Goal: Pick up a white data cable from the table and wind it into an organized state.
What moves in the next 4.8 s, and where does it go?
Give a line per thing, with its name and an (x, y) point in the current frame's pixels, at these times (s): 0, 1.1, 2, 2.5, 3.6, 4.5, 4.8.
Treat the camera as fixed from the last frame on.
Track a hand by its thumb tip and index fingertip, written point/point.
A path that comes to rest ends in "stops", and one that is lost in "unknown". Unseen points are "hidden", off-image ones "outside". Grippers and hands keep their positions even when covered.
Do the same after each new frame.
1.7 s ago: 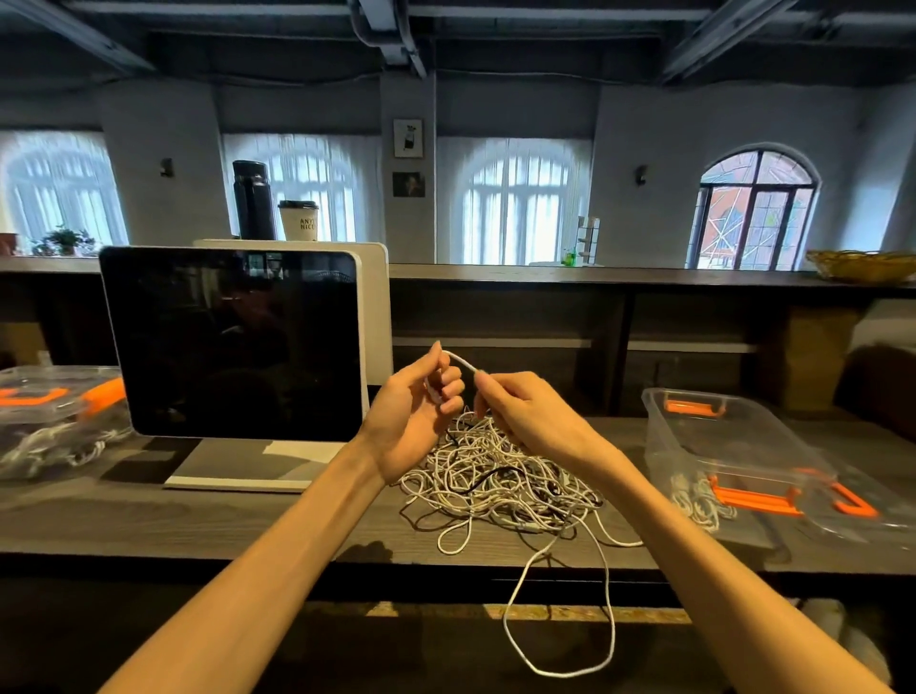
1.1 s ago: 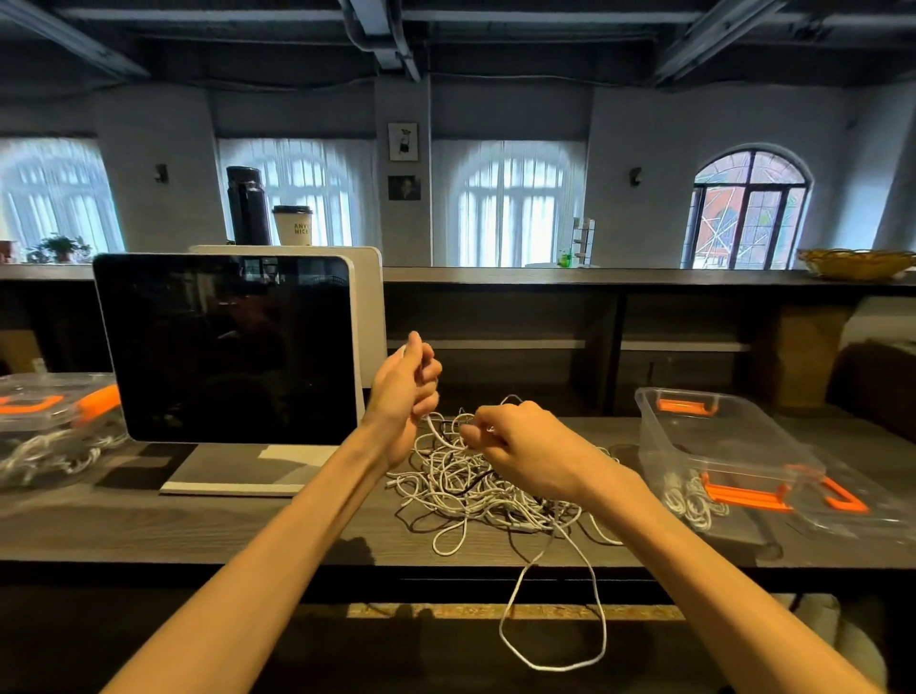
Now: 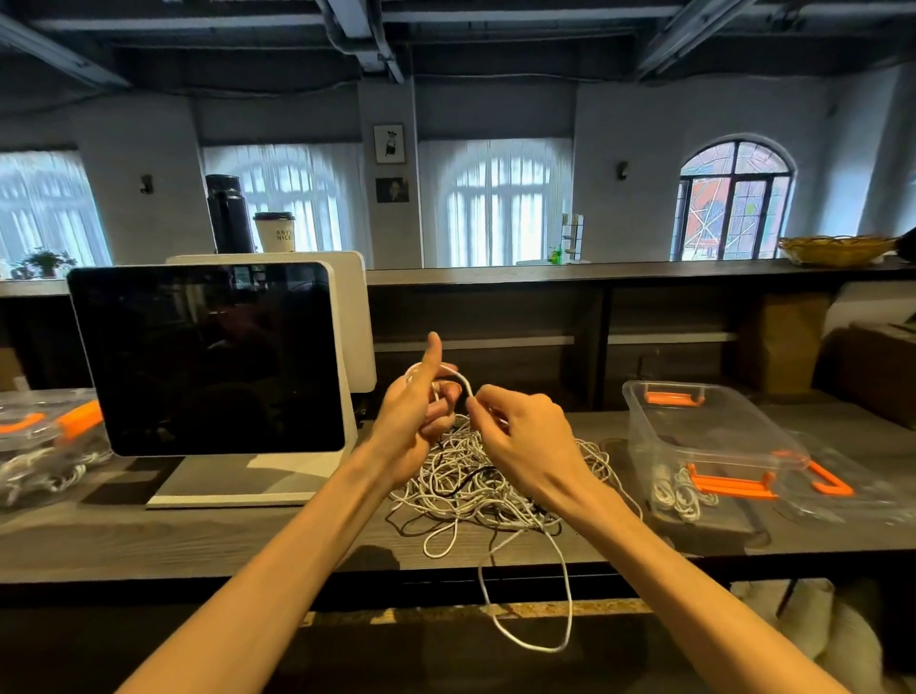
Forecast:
white data cable: (448, 378) (446, 420) (451, 425) (397, 411) (430, 403) (428, 414) (400, 401)
left hand: (439, 343)/(460, 376) (449, 350)/(478, 435) (443, 372)/(479, 389) (405, 368)/(418, 395) (456, 376)/(455, 423) (450, 365)/(457, 398) (417, 354)/(432, 386)
right hand: (469, 398)/(472, 427) (452, 393)/(464, 393) (467, 429)/(471, 438) (466, 443)/(480, 476) (497, 390)/(498, 406) (466, 439)/(463, 459) (471, 442)/(471, 469)

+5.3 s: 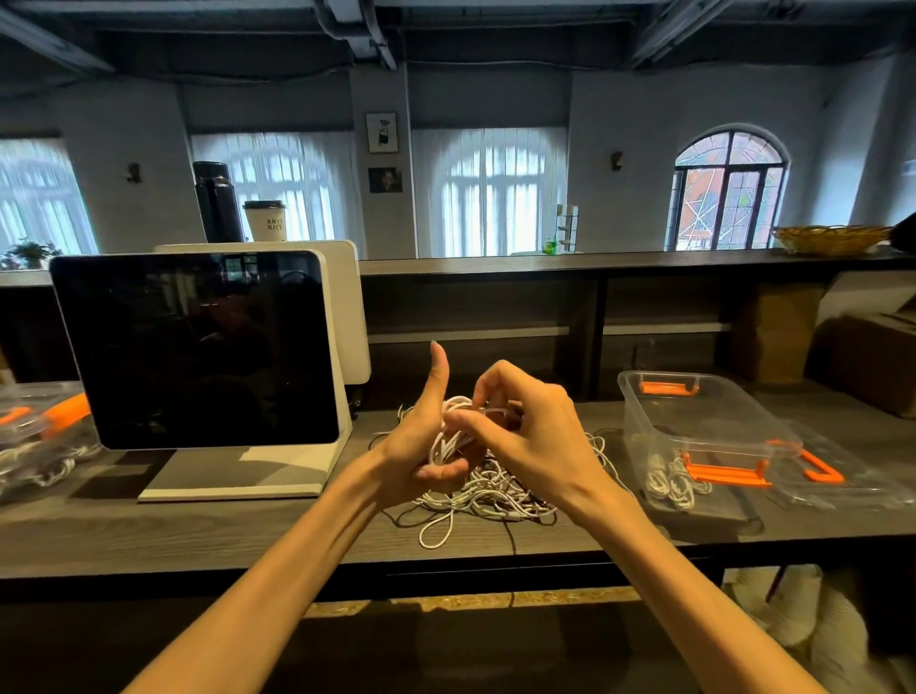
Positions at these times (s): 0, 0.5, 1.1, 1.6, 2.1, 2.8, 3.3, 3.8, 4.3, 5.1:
white data cable: (449, 431) (464, 428) (479, 429) (469, 431) (450, 401) (421, 401) (364, 359) (431, 395) (427, 377) (401, 374)
left hand: (445, 352)/(471, 449) (513, 469)/(515, 460) (506, 461)/(517, 405) (499, 471)/(488, 493) (474, 366)/(479, 431) (416, 345)/(435, 364) (390, 321)/(405, 347) (453, 347)/(468, 399) (455, 347)/(437, 398) (427, 348)/(440, 372)
right hand: (452, 408)/(469, 403) (452, 412)/(464, 415) (465, 388)/(474, 410) (446, 417)/(477, 427) (483, 373)/(490, 384) (458, 421)/(455, 431) (488, 405)/(483, 430) (461, 367)/(451, 377) (466, 362)/(469, 385) (448, 413)/(450, 430)

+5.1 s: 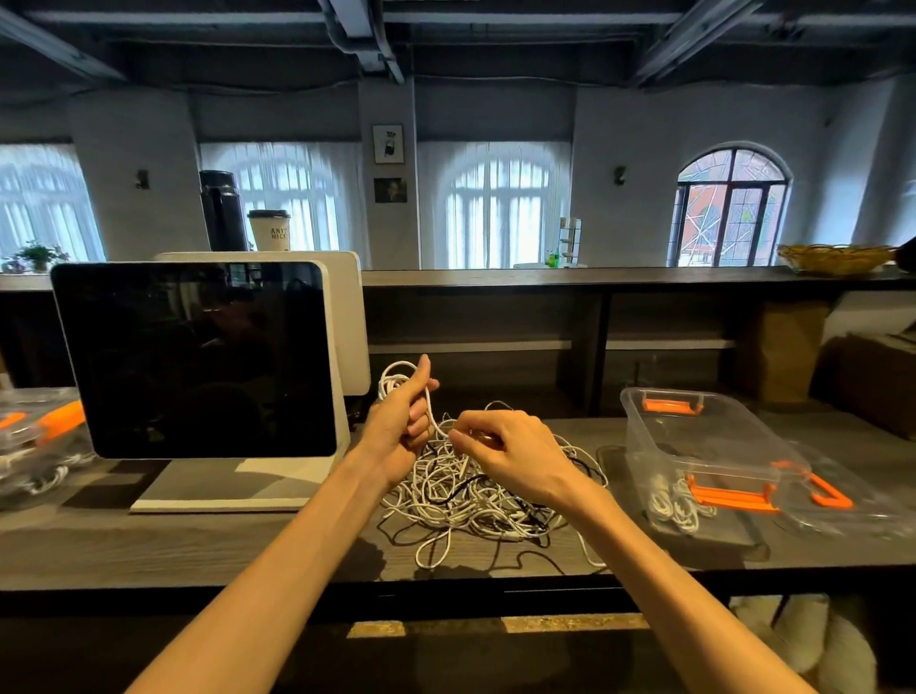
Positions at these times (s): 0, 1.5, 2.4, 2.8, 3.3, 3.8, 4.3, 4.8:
white data cable: (401, 389) (454, 425) (439, 400) (449, 405) (409, 375) (435, 385) (460, 405) (390, 376)
left hand: (428, 363)/(441, 387) (511, 445)/(494, 444) (475, 393)/(475, 419) (500, 387)/(483, 433) (414, 324)/(434, 355) (469, 353)/(470, 403) (515, 413)/(506, 433) (425, 340)/(411, 391)
right hand: (449, 430)/(450, 448) (459, 434)/(475, 419) (497, 400)/(498, 433) (482, 409)/(484, 435) (488, 431)/(489, 469) (456, 420)/(450, 422) (466, 393)/(465, 397) (500, 389)/(486, 395)

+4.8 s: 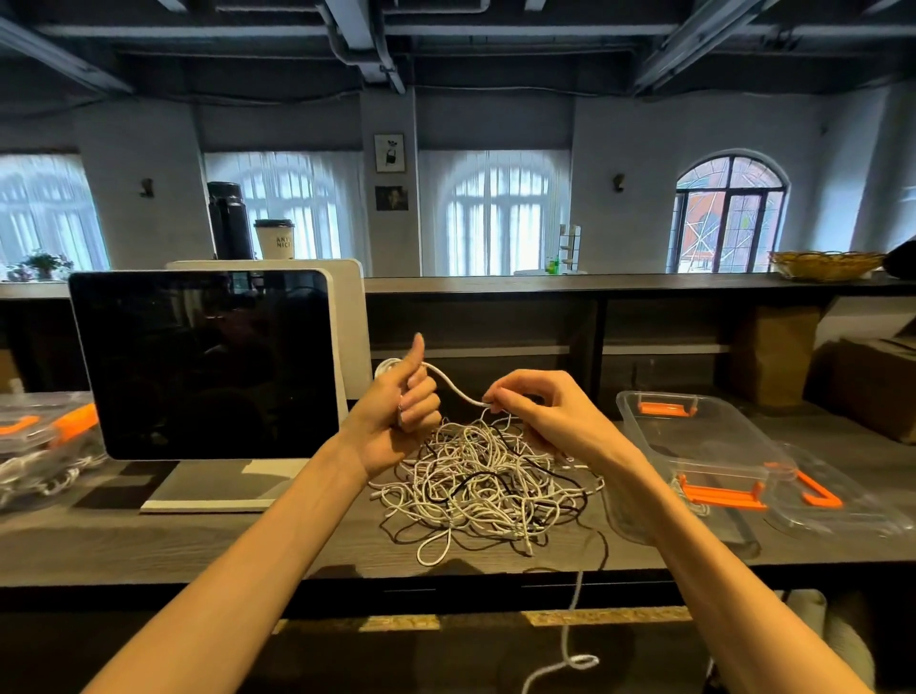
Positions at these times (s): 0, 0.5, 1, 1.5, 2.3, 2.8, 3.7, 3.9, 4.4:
white data cable: (392, 378) (411, 395) (416, 386) (421, 386) (443, 399) (437, 402) (415, 393) (398, 372) (418, 374)
left hand: (425, 344)/(411, 392) (437, 339)/(449, 356) (456, 369)/(461, 359) (464, 374)/(471, 379) (474, 377)/(506, 411) (462, 366)/(489, 416) (442, 355)/(454, 369) (426, 346)/(438, 361) (456, 366)/(468, 370)
right hand: (496, 390)/(484, 396) (467, 411)/(470, 443) (473, 392)/(464, 417) (487, 370)/(479, 374) (473, 369)/(470, 379) (481, 387)/(482, 395) (444, 439)/(451, 465) (448, 430)/(454, 457) (504, 250)/(494, 291)

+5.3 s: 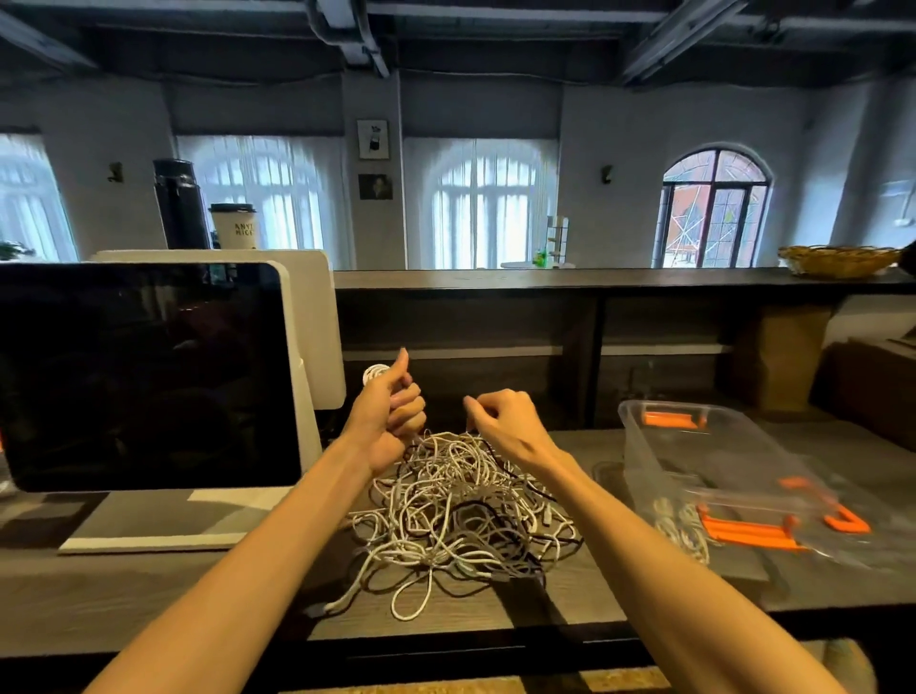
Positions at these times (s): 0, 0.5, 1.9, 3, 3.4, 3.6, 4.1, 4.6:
white data cable: (379, 382) (367, 327) (414, 379) (470, 422) (522, 444) (468, 376) (437, 383) (442, 407)
left hand: (408, 354)/(408, 385) (380, 252)/(380, 310) (464, 385)/(471, 406) (474, 306)/(481, 450) (592, 530)/(590, 477) (537, 413)/(527, 419) (493, 360)/(471, 422) (479, 423)/(488, 438)
right hand: (466, 396)/(471, 432) (424, 354)/(423, 390) (462, 400)/(464, 353) (458, 385)/(471, 372) (454, 384)/(471, 388) (474, 374)/(473, 393) (453, 431)/(461, 446) (456, 426)/(456, 443)

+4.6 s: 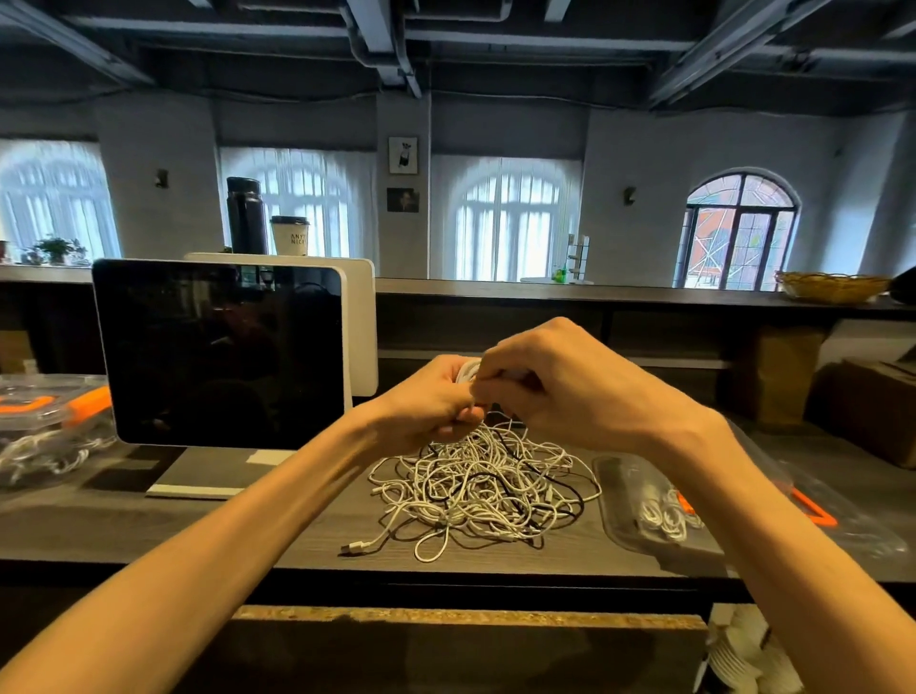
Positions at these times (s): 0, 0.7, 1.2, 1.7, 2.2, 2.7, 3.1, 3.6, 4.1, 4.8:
white data cable: (469, 375) (484, 380) (500, 429) (469, 387) (465, 377) (452, 383) (459, 387) (465, 384) (459, 385) (468, 392)
left hand: (494, 392)/(501, 402) (522, 413)/(504, 401) (509, 497)/(498, 469) (487, 380)/(488, 401) (485, 350)/(494, 384) (470, 337)/(491, 386) (454, 334)/(494, 399) (460, 325)/(506, 379) (455, 316)/(512, 361) (469, 323)/(491, 401)
right hand: (480, 383)/(479, 396) (474, 337)/(484, 368) (468, 364)/(476, 404) (477, 388)/(478, 369) (487, 370)/(497, 343) (489, 372)/(469, 383) (476, 372)/(474, 407) (475, 372)/(487, 407) (471, 376)/(473, 408) (484, 392)/(486, 411)

